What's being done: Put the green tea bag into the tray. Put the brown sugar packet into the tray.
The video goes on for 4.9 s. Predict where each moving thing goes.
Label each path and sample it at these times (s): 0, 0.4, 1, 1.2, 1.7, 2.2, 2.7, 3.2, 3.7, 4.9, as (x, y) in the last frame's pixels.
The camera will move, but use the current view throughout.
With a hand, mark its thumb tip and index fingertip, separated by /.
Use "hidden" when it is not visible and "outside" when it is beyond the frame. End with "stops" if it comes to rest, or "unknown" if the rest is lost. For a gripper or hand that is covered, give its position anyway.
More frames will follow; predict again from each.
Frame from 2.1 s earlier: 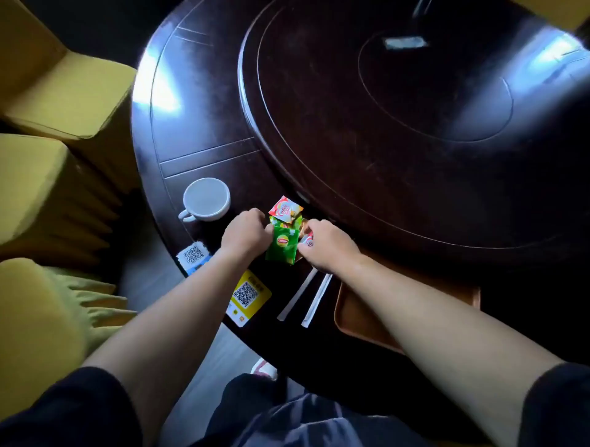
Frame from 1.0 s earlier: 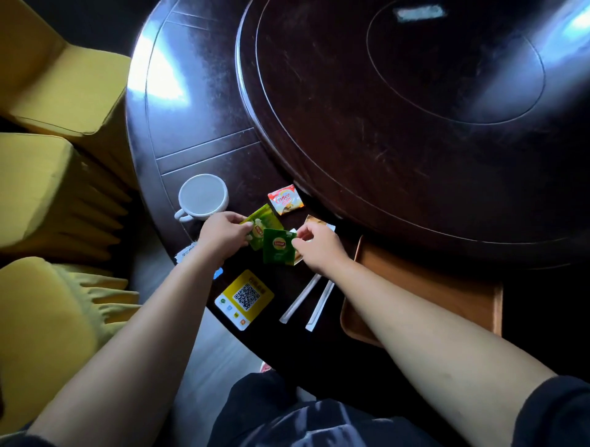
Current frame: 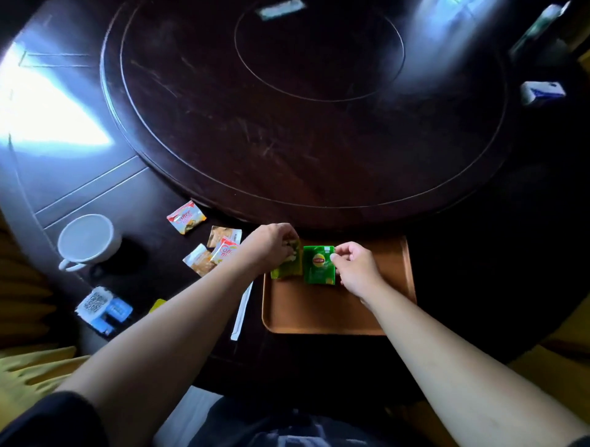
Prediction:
light green tea bag: (288, 262) (293, 260) (286, 246) stops
dark green tea bag: (319, 265) (319, 262) (317, 252) stops
brown sugar packet: (199, 260) (199, 260) (199, 260) (199, 260) (199, 260) (199, 260) (197, 257) (192, 265) (176, 271) (290, 283)
brown sugar packet: (224, 236) (224, 236) (224, 236) (224, 236) (224, 236) (224, 236) (218, 236) (219, 236) (213, 243) (318, 283)
left hand: (289, 252)/(295, 240) (293, 271)/(290, 258) (280, 274)/(291, 257) (280, 272)/(291, 256) (282, 265)/(293, 253) (218, 268)/(206, 254) (213, 264)/(191, 249) (198, 270)/(187, 259) (181, 274)/(173, 265) (286, 280)/(282, 267)
right hand: (331, 255)/(331, 254) (324, 270)/(328, 252) (318, 269)/(317, 249) (320, 263)/(317, 247) (319, 262)/(317, 248) (265, 258)/(267, 247) (239, 237)/(234, 230) (231, 238)/(235, 233) (229, 234)/(230, 237) (316, 278)/(313, 267)

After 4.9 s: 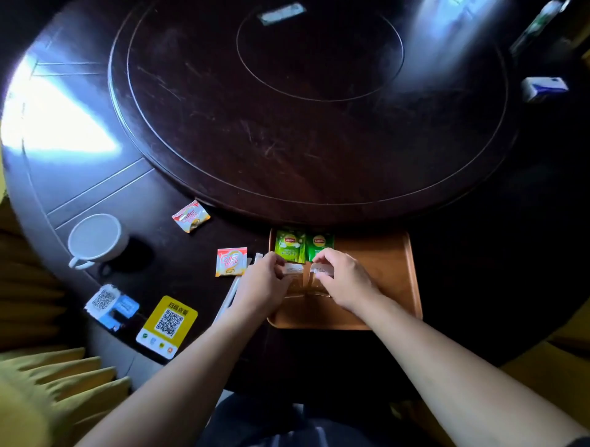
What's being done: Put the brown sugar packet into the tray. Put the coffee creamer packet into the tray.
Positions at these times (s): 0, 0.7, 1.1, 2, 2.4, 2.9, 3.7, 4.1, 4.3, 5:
red and white creamer packet: (191, 217) (191, 217) (191, 217) (191, 217) (193, 215) (194, 214) (277, 301) (291, 309) stops
red and white creamer packet: (231, 262) (231, 262) (231, 262) (231, 262) (229, 263) (231, 263) (326, 292) (323, 308) stops
left hand: (289, 276)/(284, 264) (290, 294)/(297, 277) (290, 290)/(297, 277) (190, 240)/(182, 236) (200, 222)/(173, 204) (196, 222)/(183, 219) (269, 295)/(274, 285) (289, 302)/(285, 289) (290, 312)/(288, 298) (286, 321)/(295, 318)
right hand: (318, 274)/(315, 263) (317, 293)/(314, 275) (316, 292)/(316, 272) (246, 260)/(248, 251) (220, 268)/(227, 245) (225, 267)/(229, 251) (325, 289)/(325, 284) (325, 307)/(324, 296) (324, 312)/(325, 297) (320, 315)/(321, 299)

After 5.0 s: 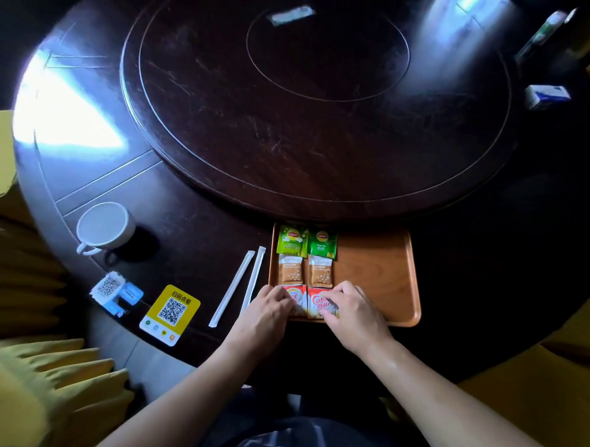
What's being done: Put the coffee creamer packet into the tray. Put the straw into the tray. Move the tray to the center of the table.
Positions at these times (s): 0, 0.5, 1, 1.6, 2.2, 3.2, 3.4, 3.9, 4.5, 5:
paper-wrapped straw: (231, 288) (231, 288) (229, 280) (208, 279) (236, 260) (358, 276) (357, 276) (355, 277) (340, 152) (340, 152)
paper-wrapped straw: (252, 284) (252, 284) (242, 287) (237, 300) (287, 249) (381, 275) (381, 278) (382, 279) (361, 154) (361, 154)
brown rectangular tray: (344, 274) (344, 274) (344, 274) (344, 274) (344, 274) (344, 274) (344, 274) (344, 274) (343, 275) (342, 288)
left hand: (287, 313)/(295, 310) (237, 288)/(230, 280) (228, 284)/(225, 290) (208, 287)/(206, 291) (238, 261)/(237, 267) (360, 274)/(362, 277) (361, 272)/(360, 275) (361, 264)/(354, 267) (286, 256)/(277, 248) (270, 275)/(273, 265)
right hand: (321, 308)/(322, 293) (287, 292)/(286, 280) (266, 287)/(260, 287) (257, 282)/(256, 285) (281, 259)/(277, 258) (380, 265)/(383, 269) (382, 268)/(386, 271) (389, 266)/(394, 267) (404, 263)/(412, 251) (416, 291)/(414, 278)

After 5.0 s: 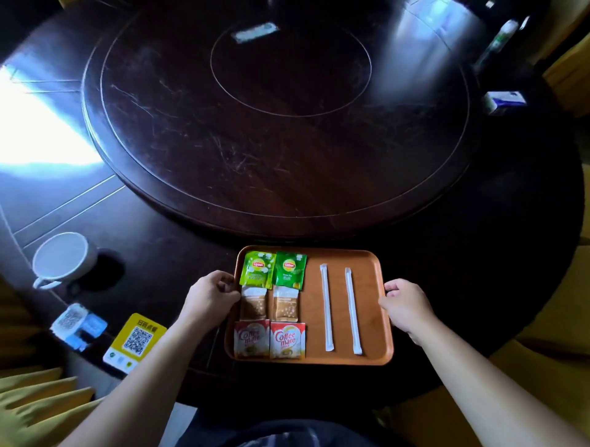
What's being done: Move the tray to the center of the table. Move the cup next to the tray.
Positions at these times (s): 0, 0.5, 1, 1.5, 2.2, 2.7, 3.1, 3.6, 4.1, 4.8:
brown rectangular tray: (310, 305) (284, 269) (277, 191) (293, 162) stops
white cup: (64, 257) (64, 257) (64, 257) (64, 257) (64, 257) (64, 257) (64, 257) (64, 257) (71, 249) (141, 162)
left hand: (236, 296)/(238, 287) (201, 259)/(202, 247) (202, 177)/(207, 168) (229, 153)/(234, 143) (225, 159)/(229, 150) (216, 180)/(213, 180) (138, 234)/(135, 231) (56, 294)/(37, 275) (42, 268)/(38, 275) (110, 169)/(104, 176)
right hand: (383, 302)/(382, 289) (360, 266)/(362, 254) (350, 190)/(351, 178) (354, 161)/(357, 148) (353, 167)/(354, 151) (332, 172)/(345, 161) (235, 201)/(238, 194) (152, 248)/(149, 232) (165, 266)/(152, 233) (165, 250)/(163, 232)

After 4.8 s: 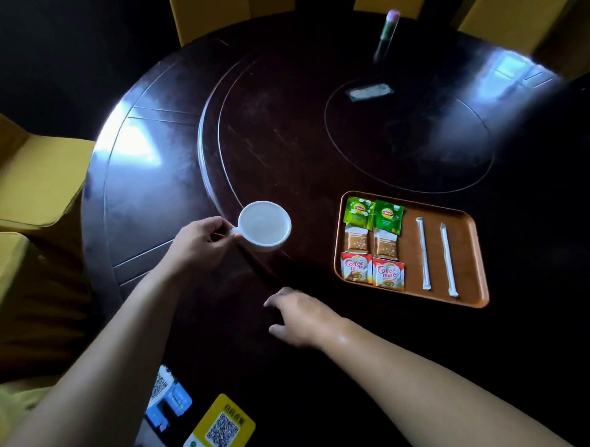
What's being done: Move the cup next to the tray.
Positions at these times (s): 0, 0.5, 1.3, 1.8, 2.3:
white cup: (265, 226) (303, 218) (308, 216) (307, 216) (312, 215)
left hand: (240, 234)/(232, 241) (283, 225)/(277, 231) (291, 233)/(286, 220) (284, 221)/(285, 214) (291, 218)/(289, 211)
right hand: (270, 328)/(266, 302) (333, 314)/(322, 297) (333, 305)/(325, 285) (333, 306)/(331, 292) (334, 305)/(331, 289)

